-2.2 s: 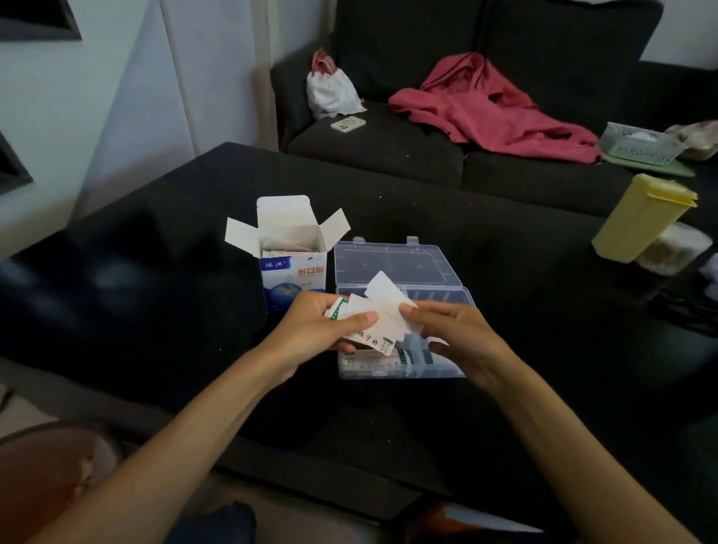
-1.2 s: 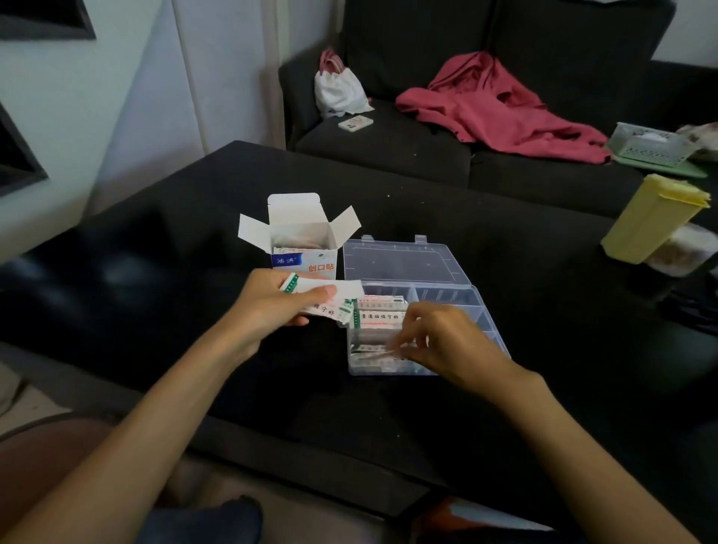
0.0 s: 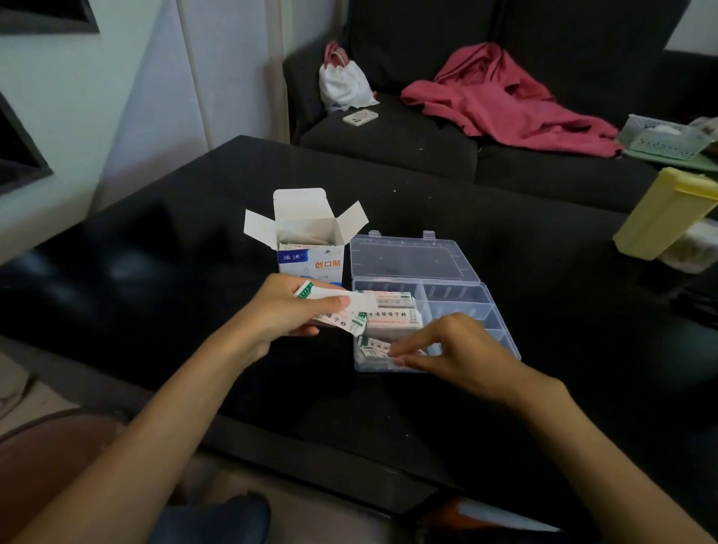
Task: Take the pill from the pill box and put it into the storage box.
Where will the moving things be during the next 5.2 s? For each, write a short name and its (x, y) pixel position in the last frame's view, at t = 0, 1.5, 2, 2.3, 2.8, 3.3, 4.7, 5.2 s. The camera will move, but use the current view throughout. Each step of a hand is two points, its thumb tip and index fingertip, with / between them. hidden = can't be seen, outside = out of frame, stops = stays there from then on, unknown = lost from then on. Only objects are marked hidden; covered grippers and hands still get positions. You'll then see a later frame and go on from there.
wrapped adhesive bandage: (380, 350) (401, 343) (401, 343) (401, 343) (401, 343) (401, 343) hidden hidden
bunch of wrapped adhesive bandages: (339, 306) (390, 300) (383, 302) (385, 299) (415, 307) (409, 297) (398, 343) (395, 344)
left hand: (349, 295)/(345, 289) (389, 302)/(394, 299) (368, 298)/(387, 289) (379, 298)/(391, 285) (408, 314)/(419, 319) (387, 289)/(388, 274) (397, 353)/(394, 319) (395, 352)/(392, 322)
right hand: (396, 362)/(383, 347) (405, 291)/(403, 290) (413, 308)/(395, 292) (420, 281)/(412, 246) (419, 271)/(426, 249) (427, 291)/(410, 279) (430, 319)/(427, 316) (411, 335)/(412, 322)

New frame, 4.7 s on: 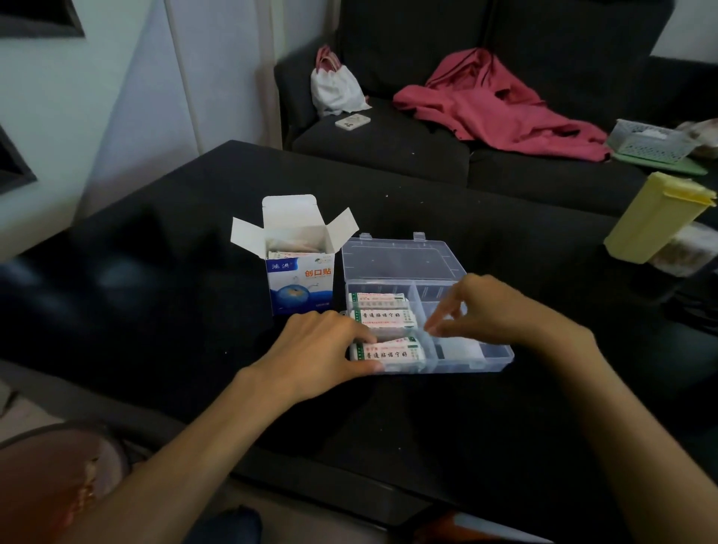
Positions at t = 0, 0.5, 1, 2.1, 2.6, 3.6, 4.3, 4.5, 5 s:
blue and white cardboard bandage box: (298, 260) (298, 260) (298, 260) (298, 260) (298, 260) (308, 266) (303, 260) (295, 265) (283, 253)
bunch of wrapped adhesive bandages: hidden hidden hidden hidden hidden hidden hidden (293, 262) (358, 259)
left hand: (388, 363)/(386, 327) (386, 362)/(383, 331) (382, 346)/(391, 340) (370, 346)/(376, 333) (368, 338)/(376, 325) (276, 268)/(275, 256) (268, 268)/(268, 255) (263, 261)/(262, 249) (235, 207)/(213, 199)
right hand: (422, 328)/(419, 325) (403, 344)/(404, 330) (402, 351)/(416, 340) (402, 348)/(408, 340) (409, 330)/(423, 342) (325, 257)/(324, 248) (286, 289)/(296, 279) (297, 261)/(295, 262) (361, 247)/(350, 246)

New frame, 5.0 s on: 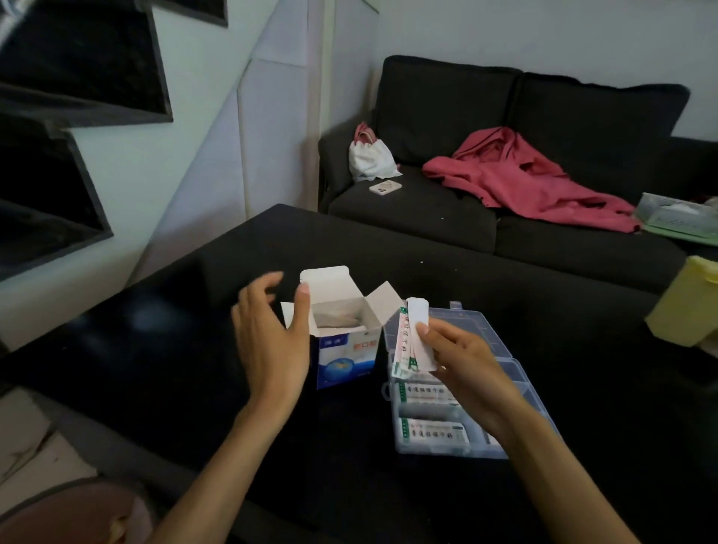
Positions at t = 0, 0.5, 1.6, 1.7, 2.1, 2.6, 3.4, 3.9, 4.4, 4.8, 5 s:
bunch of wrapped adhesive bandages: (412, 338) (435, 347) (388, 317) (390, 313) (421, 329) (427, 298) (420, 353) (425, 357) stops
left hand: (305, 286)/(284, 275) (427, 358)/(443, 348) (383, 337)/(384, 322) (385, 331)/(388, 319) (417, 343)/(418, 339) (423, 322)/(420, 315) (395, 337)/(401, 320) (407, 362)/(415, 353) stops
right hand: (416, 327)/(403, 324) (432, 335)/(428, 331) (423, 362)/(416, 359) (424, 357)/(411, 365) (449, 311)/(432, 312) (426, 321)/(419, 313) (424, 354)/(406, 347) (435, 344)/(434, 337) (435, 359)/(436, 355) (448, 366)/(447, 378) (447, 365)/(451, 376)

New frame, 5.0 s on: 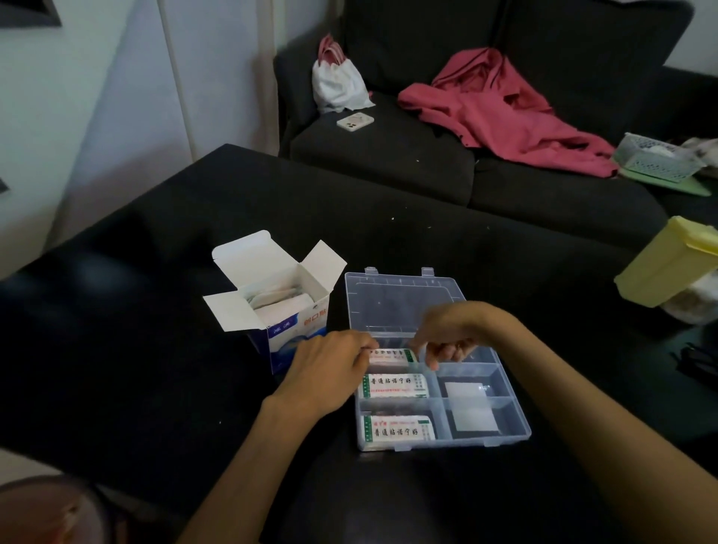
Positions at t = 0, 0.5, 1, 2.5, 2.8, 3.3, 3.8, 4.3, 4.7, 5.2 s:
blue and white cardboard bandage box: (285, 308) (285, 308) (275, 303) (287, 289) (285, 283) (284, 277) (287, 293) (296, 293) stops
bunch of wrapped adhesive bandages: hidden hidden hidden hidden hidden hidden (301, 270) (399, 327) (411, 355) (396, 324)
left hand: (371, 345)/(383, 337) (372, 348)/(381, 338) (237, 300)/(197, 299) (263, 268)/(266, 268) (262, 262)/(262, 261) (251, 271)/(255, 271) (249, 268)/(231, 263) (354, 285)/(385, 355) (399, 345)/(401, 337) (384, 314)/(375, 294)
right hand: (414, 350)/(418, 363) (391, 353)/(396, 345) (307, 303)/(293, 294) (299, 324)/(299, 315) (288, 302)/(291, 302) (275, 293)/(261, 275) (301, 270)/(296, 255) (418, 332)/(402, 324) (423, 368)/(406, 352) (396, 343)/(397, 309)

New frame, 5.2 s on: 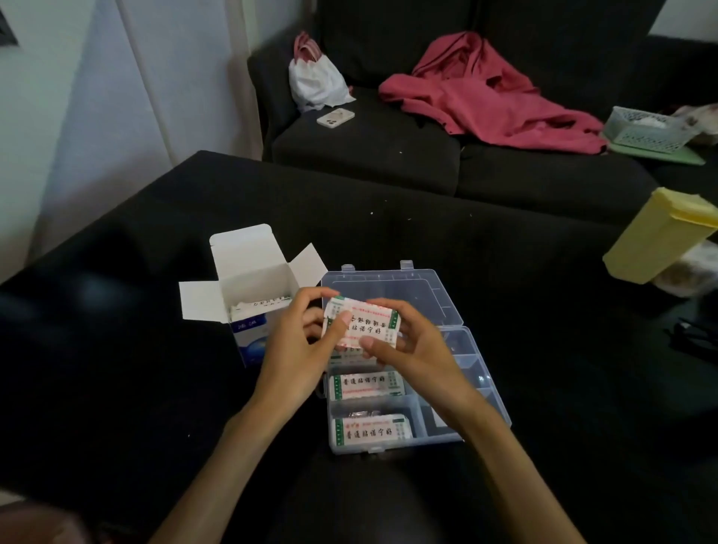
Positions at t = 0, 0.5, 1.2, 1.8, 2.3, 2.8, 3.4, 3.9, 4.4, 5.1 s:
bunch of wrapped adhesive bandages: (362, 323) (374, 327) (359, 335) (361, 345) (361, 347) (359, 348) (356, 353) (360, 353) (370, 352) (362, 352)
left hand: (348, 313)/(339, 293) (349, 316)/(348, 302) (345, 332)/(348, 315) (341, 336)/(349, 321) (340, 336)/(347, 311) (331, 329)/(329, 321) (333, 335)/(344, 313) (336, 335)/(344, 332) (342, 342)/(346, 342) (338, 339)/(342, 331)
right hand: (363, 343)/(363, 307) (386, 328)/(374, 311) (374, 318)/(362, 310) (377, 336)/(371, 321) (369, 340)/(371, 327) (363, 338)/(362, 322) (356, 341)/(353, 329) (359, 342)/(353, 326) (388, 329)/(394, 314) (367, 351)/(367, 336)

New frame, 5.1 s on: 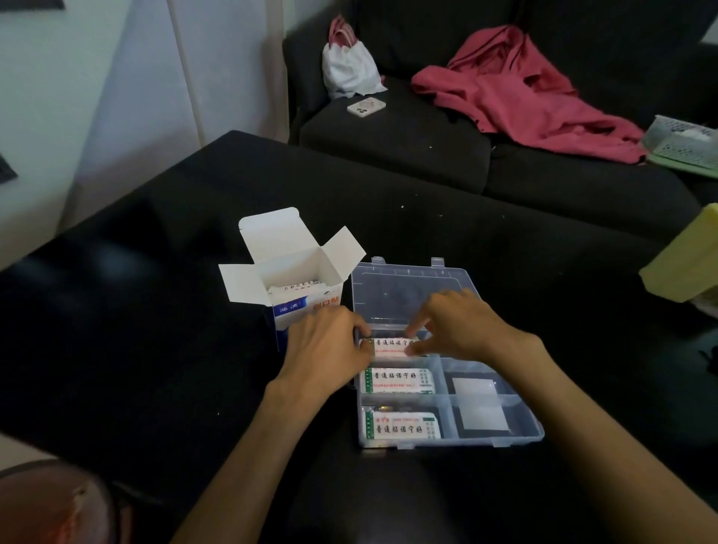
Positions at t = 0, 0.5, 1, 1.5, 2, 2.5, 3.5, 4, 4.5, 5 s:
bunch of wrapped adhesive bandages: hidden hidden hidden hidden hidden (303, 290) (314, 236) (385, 241) (418, 325) (434, 325)
left hand: (371, 331)/(374, 323) (375, 320)/(378, 313) (249, 281)/(230, 268) (273, 283)/(280, 280) (276, 284)/(275, 272) (265, 273)/(269, 259) (260, 268)/(266, 263) (266, 230)/(291, 274) (425, 314)/(433, 325) (418, 333)/(427, 306)
right hand: (399, 346)/(398, 331) (396, 327)/(402, 321) (338, 327)/(310, 280) (302, 302)/(306, 294) (303, 304)/(303, 298) (308, 295)/(307, 285) (315, 236)/(310, 232) (385, 240)/(383, 224) (435, 337)/(431, 319) (464, 297)/(453, 302)

